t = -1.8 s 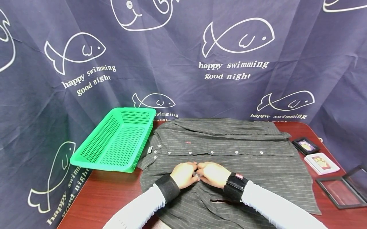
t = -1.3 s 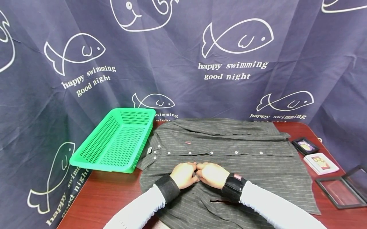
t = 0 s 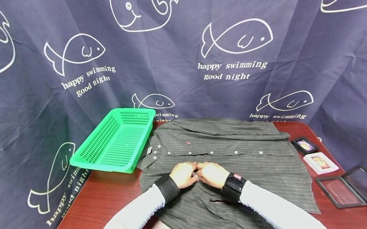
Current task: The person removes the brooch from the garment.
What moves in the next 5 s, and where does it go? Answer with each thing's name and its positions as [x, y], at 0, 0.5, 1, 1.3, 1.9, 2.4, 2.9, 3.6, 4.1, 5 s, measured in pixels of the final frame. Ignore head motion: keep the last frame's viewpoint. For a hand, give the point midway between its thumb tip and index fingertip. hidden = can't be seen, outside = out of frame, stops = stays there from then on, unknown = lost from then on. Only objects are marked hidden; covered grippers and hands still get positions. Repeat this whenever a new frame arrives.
right hand: [202, 178] [203, 178] [202, 177] [205, 176] [205, 177] [206, 177] [206, 173] [205, 171] stops

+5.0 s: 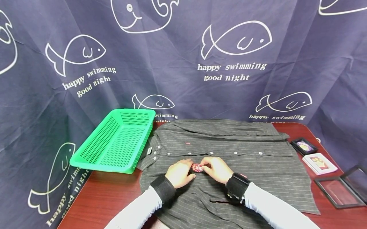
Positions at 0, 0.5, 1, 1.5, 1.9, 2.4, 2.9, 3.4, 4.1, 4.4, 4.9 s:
round red and white brooch: [197, 168] [198, 169] [199, 171] [200, 170] [203, 165] [207, 153] [208, 147] [210, 144] stops
right hand: [206, 169] [207, 170] [207, 171] [209, 171] [212, 165] [216, 155] [217, 148] [218, 146] [221, 146] stops

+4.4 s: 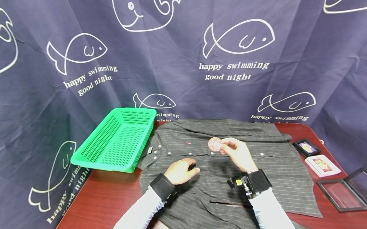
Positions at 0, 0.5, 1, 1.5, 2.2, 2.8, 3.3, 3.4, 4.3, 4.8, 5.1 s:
round red and white brooch: [214, 144] [214, 144] [212, 144] [208, 146] [203, 150] [202, 151] [202, 150] [202, 150] [206, 149] stops
left hand: [200, 165] [199, 149] [203, 146] [204, 149] [203, 150] [201, 151] [200, 151] [200, 151] [204, 151] stops
right hand: [223, 146] [222, 145] [221, 146] [217, 149] [212, 153] [211, 154] [212, 153] [212, 153] [214, 148] [213, 151] [213, 151]

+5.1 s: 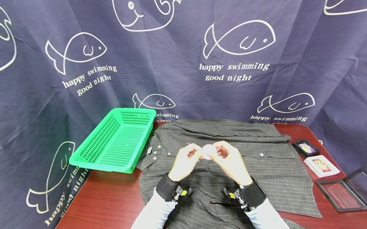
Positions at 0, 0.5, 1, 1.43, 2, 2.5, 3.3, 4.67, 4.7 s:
right hand: [213, 152] [213, 153] [213, 153] [213, 153] [213, 152] [214, 153] [213, 152] [221, 148] [220, 149]

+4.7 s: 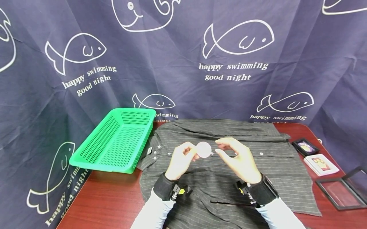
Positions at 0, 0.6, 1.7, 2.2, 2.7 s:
round red and white brooch: [204, 149] [203, 150] [209, 150] [221, 148] [249, 145]
right hand: [220, 148] [214, 153] [219, 154] [231, 151] [257, 151]

